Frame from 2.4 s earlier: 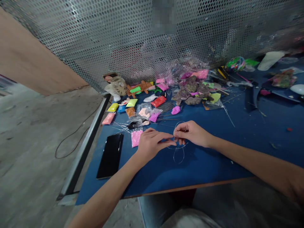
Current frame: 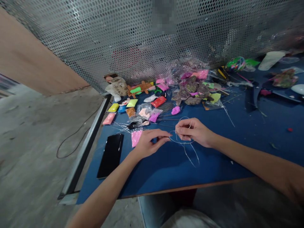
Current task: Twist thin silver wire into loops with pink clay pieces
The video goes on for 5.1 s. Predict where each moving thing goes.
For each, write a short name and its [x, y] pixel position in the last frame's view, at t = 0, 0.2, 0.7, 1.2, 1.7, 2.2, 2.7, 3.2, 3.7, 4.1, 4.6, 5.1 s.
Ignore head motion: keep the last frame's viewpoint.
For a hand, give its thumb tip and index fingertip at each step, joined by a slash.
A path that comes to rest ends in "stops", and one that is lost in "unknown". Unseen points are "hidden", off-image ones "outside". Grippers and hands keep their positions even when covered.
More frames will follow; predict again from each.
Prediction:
thin silver wire bent into loops: [184, 142] [186, 143] [188, 155] [191, 160] [185, 158] [183, 153] [176, 141] [177, 143] [174, 144] [175, 148] [174, 148] [174, 143]
left hand: [169, 139]/[171, 136] [175, 146]/[177, 140] [176, 153]/[178, 152] [178, 160]/[182, 159] [181, 163]/[180, 160] [179, 157]/[176, 155] [167, 134]/[170, 131] [174, 139]/[175, 144] [175, 143]/[171, 136] [170, 144]/[172, 139] [173, 134]/[168, 128] [169, 140]/[173, 132]
right hand: [176, 132]/[178, 135] [175, 133]/[177, 137] [176, 138]/[175, 141] [183, 151]/[182, 151] [178, 145]/[178, 145] [179, 141]/[178, 142] [176, 132]/[175, 133] [175, 130]/[174, 134] [173, 134]/[173, 138] [171, 136]/[173, 141] [174, 138]/[171, 143] [173, 135]/[173, 137]

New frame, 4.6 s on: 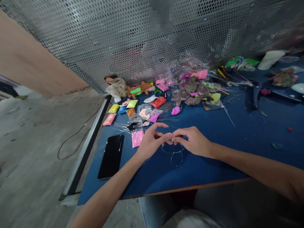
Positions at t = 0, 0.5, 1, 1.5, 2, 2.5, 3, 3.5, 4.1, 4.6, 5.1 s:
thin silver wire bent into loops: [174, 148] [174, 143] [172, 143] [167, 139] [168, 135] [175, 132] [173, 140] [173, 137] [172, 138] [172, 138] [175, 138]
left hand: [173, 134]/[168, 129] [169, 140]/[172, 133] [169, 135]/[173, 131] [165, 130]/[168, 125] [168, 127]/[168, 122] [169, 131]/[172, 125] [173, 137]/[172, 133] [169, 132]/[171, 125] [167, 131]/[171, 130] [169, 132]/[170, 134] [170, 134]/[167, 129]
right hand: [173, 138]/[170, 143] [173, 135]/[173, 138] [175, 130]/[174, 132] [168, 132]/[170, 131] [171, 126]/[172, 125] [176, 122]/[175, 121] [174, 132]/[175, 130] [173, 129]/[174, 128] [172, 131]/[172, 131] [171, 130]/[173, 131] [169, 131]/[174, 131]

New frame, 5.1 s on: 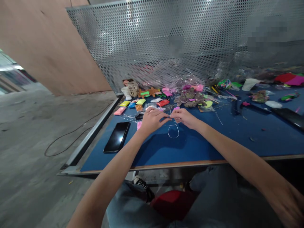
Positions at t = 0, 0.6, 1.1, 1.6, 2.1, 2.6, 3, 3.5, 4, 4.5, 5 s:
left hand: [170, 120]/[168, 118] [168, 112]/[166, 120] [167, 116]/[169, 112] [166, 115]/[170, 111] [166, 116]/[171, 114] [168, 113]/[170, 112] [169, 113]/[169, 110] [168, 118]/[168, 116] [168, 118]/[168, 116] [171, 125]/[167, 121] [168, 116]/[167, 116]

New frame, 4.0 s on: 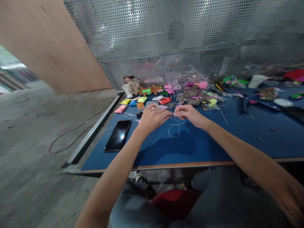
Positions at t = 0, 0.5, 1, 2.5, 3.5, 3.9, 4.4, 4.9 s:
thin silver wire bent into loops: [175, 124] [179, 125] [176, 121] [175, 109] [177, 110] [177, 119] [175, 121] [177, 118]
left hand: [171, 117]/[171, 115] [174, 123]/[169, 119] [170, 115]/[170, 114] [175, 110]/[175, 111] [175, 113]/[174, 118] [173, 115]/[173, 110] [172, 109]/[170, 117] [170, 108]/[169, 106]
right hand: [174, 115]/[176, 117] [173, 118]/[173, 119] [173, 113]/[174, 116] [178, 106]/[177, 106] [177, 106]/[178, 107] [175, 110]/[176, 112] [173, 112]/[174, 114] [176, 108]/[176, 110]

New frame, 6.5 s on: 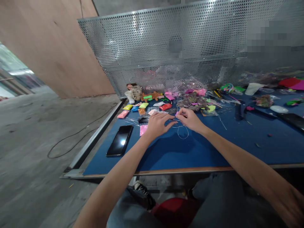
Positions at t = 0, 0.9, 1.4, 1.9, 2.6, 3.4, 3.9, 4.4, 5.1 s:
left hand: [176, 123]/[174, 119] [172, 117]/[172, 113] [172, 119]/[175, 116] [175, 121]/[175, 115] [174, 119]/[175, 119] [171, 117]/[172, 115] [175, 123]/[178, 126] [177, 128]/[176, 130] [176, 124]/[175, 125]

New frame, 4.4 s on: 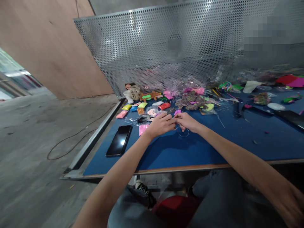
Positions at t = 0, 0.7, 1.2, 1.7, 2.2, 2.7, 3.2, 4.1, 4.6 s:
thin silver wire bent into loops: [182, 125] [179, 124] [176, 123] stops
left hand: [176, 126]/[175, 128] [175, 123]/[174, 124] [164, 109]/[165, 113] [170, 114]/[171, 116] [170, 115]/[170, 119] [170, 118]/[171, 114] [172, 116]/[172, 116] [169, 111]/[171, 119] [171, 116]/[171, 113]
right hand: [172, 120]/[173, 121] [173, 115]/[172, 117] [174, 112]/[176, 116] [173, 113]/[174, 115] [176, 115]/[174, 117] [175, 113]/[176, 115] [175, 113]/[175, 115] [174, 115]/[174, 117] [175, 112]/[175, 115]

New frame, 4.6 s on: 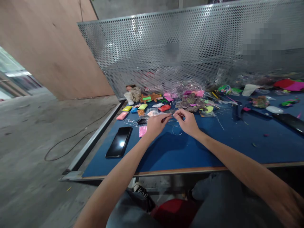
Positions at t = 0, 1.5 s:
left hand: [171, 118]/[171, 115] [171, 115]/[171, 123]

